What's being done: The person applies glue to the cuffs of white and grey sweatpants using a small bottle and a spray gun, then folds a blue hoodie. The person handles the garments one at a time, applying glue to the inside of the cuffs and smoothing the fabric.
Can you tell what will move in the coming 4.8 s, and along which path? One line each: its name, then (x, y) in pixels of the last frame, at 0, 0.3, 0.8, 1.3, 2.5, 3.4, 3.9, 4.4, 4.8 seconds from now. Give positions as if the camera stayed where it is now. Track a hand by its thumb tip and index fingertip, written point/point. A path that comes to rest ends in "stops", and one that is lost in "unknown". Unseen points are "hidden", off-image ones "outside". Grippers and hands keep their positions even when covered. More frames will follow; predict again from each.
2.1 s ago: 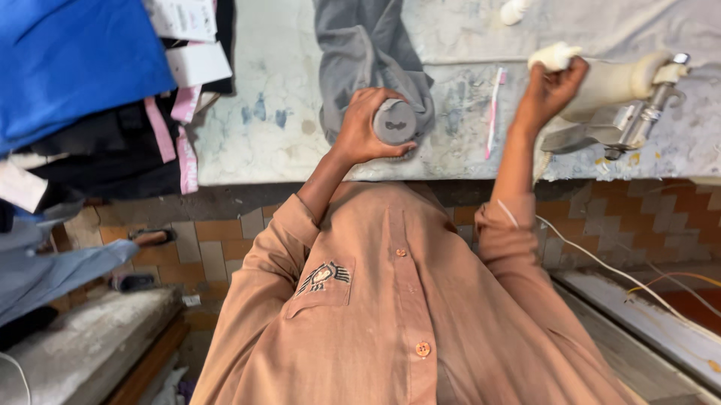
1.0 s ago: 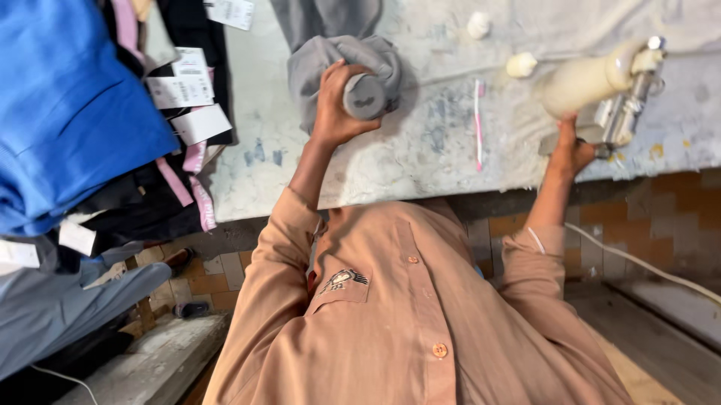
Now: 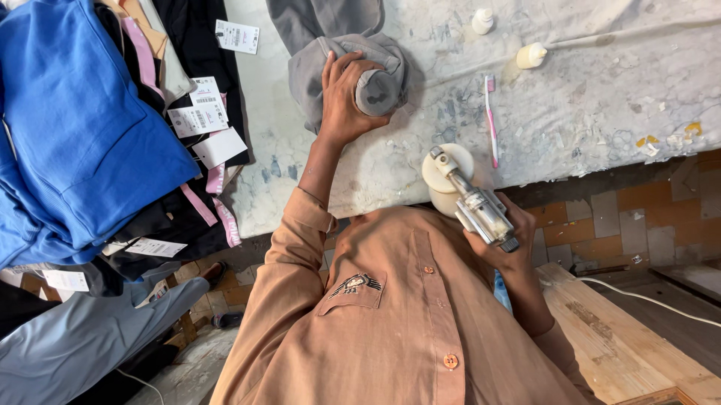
grey sweatpants: (340, 54) (342, 55) (343, 61) (341, 65) (342, 69) (340, 79) stops
spray gun with cream tank: (469, 200) (466, 211) (467, 220) (465, 224) (460, 229) (463, 227) (462, 226) (458, 225) (456, 225)
right hand: (467, 223)/(476, 200) (461, 234)/(476, 212) (461, 240)/(476, 219) (458, 240)/(477, 218) (455, 238)/(473, 219) (462, 245)/(474, 229) (462, 243)/(472, 226) stops

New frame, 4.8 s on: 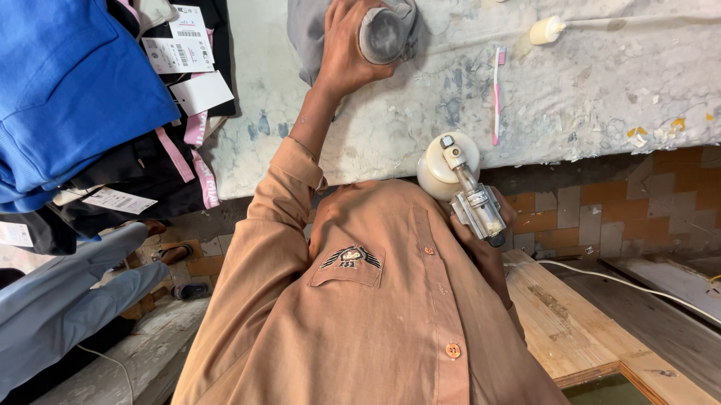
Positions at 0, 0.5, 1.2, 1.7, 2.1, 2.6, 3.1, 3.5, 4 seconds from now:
spray gun with cream tank: (464, 190) (461, 189) (461, 193) (533, 173) (606, 116) (621, 76) (604, 75) stops
left hand: (394, 63)/(384, 11) (395, 62)/(384, 10) (395, 64)/(384, 9) (398, 86)/(372, 25) (408, 83)/(372, 23) (396, 93)/(367, 34) (395, 85)/(355, 33) (391, 96)/(356, 44) (381, 108)/(377, 91)
right hand: (453, 211)/(468, 202) (451, 209)/(463, 199) (454, 208)/(463, 195) (504, 191)/(528, 181) (569, 130)/(604, 125) (583, 92)/(602, 89) (445, 140)/(455, 121) (387, 105)/(389, 75) (402, 90)/(396, 61)

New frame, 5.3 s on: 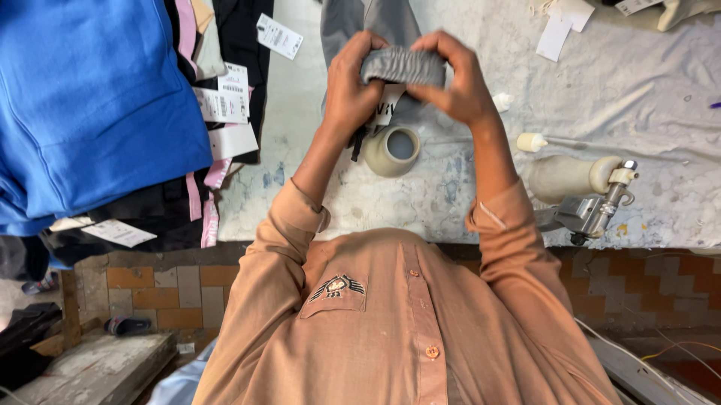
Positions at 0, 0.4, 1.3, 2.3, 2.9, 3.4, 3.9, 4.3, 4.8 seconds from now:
grey sweatpants: (377, 56) (375, 49) (395, 64) (393, 66) (393, 53) (407, 41) (375, 12) (322, 62) (334, 68)
large open cream bottle: (392, 151) (392, 151) (392, 151) (392, 151) (392, 151) (392, 151) (392, 151) (392, 151) (455, 74)
left hand: (382, 79)/(384, 55) (417, 74)/(400, 58) (475, 118)/(480, 90) (465, 137)/(459, 125) (428, 96)/(441, 78) (422, 75)/(431, 4) outside (242, 63)/(211, 66) (290, 145)/(278, 128)
right hand: (413, 85)/(415, 61) (416, 77)/(421, 50) (495, 96)/(497, 91) (482, 140)/(482, 150) (477, 202)/(476, 198) (472, 57)/(477, 22) outside (383, 166)/(405, 109) (439, 58)/(495, 17)

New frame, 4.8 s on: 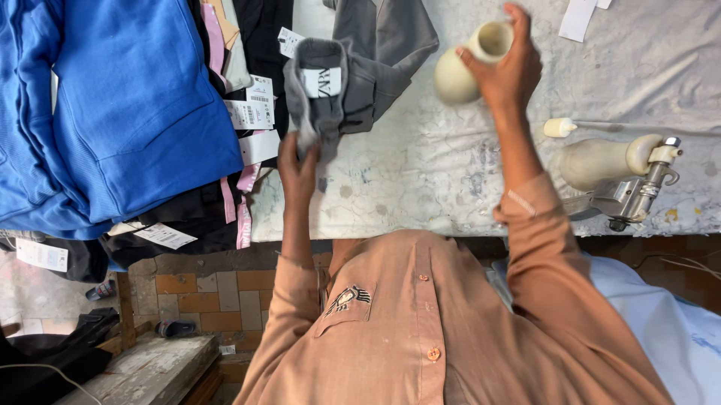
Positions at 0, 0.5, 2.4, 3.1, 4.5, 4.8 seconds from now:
grey sweatpants: (355, 70) (366, 129) (386, 119) (387, 125) (452, 198) (382, 202)
large open cream bottle: (473, 63) (495, 35) (500, 48) stops
left hand: (317, 146)/(305, 130) (322, 229)/(326, 213) unknown
right hand: (456, 49)/(509, 2) (488, 30)/outside (512, 64)/(510, 56) (488, 176)/(478, 172) (481, 248)/(474, 217) (484, 199)/(478, 173)

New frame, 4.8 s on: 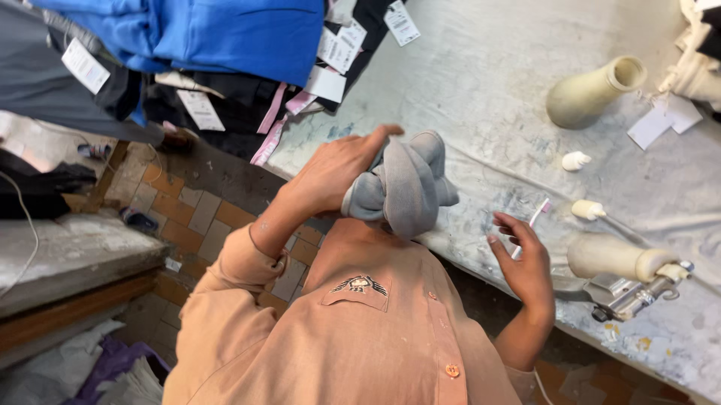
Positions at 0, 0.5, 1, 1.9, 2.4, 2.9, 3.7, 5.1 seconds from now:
blue hoodie with white lettering: hidden hidden hidden hidden hidden hidden (332, 47) (413, 169)
right hand: (488, 236)/(495, 212) (499, 235)/(503, 212) (517, 253)/(521, 234) (471, 235)/(476, 219) (473, 242)/(478, 225) (469, 242)/(473, 225) (448, 244)/(467, 222) (483, 219)/(494, 228)

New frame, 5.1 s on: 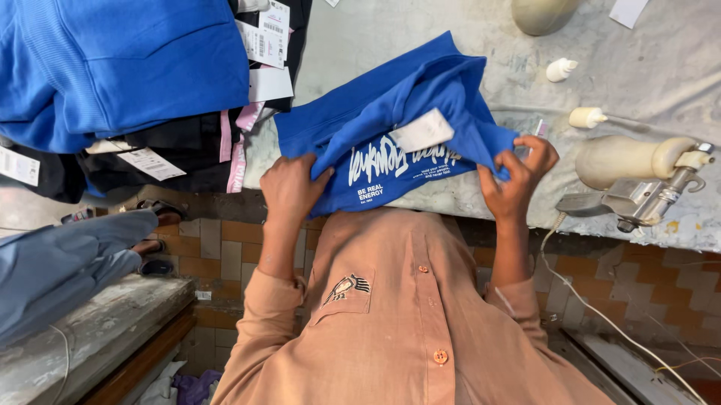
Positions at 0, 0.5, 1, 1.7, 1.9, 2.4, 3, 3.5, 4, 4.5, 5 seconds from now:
blue hoodie with white lettering: (394, 135) (417, 279) (404, 72) (395, 113) (395, 119) (380, 138) (387, 131) (383, 123) stops
left hand: (330, 171)/(317, 166) outside/(83, 367) (285, 26)/outside (303, 196)/(290, 202) (305, 213)/(293, 215) (315, 230)/(303, 228) (510, 82)/(508, 44) (494, 69)/(490, 48) (481, 121)/(490, 90) (466, 162)/(479, 133) (383, 174)/(386, 150)

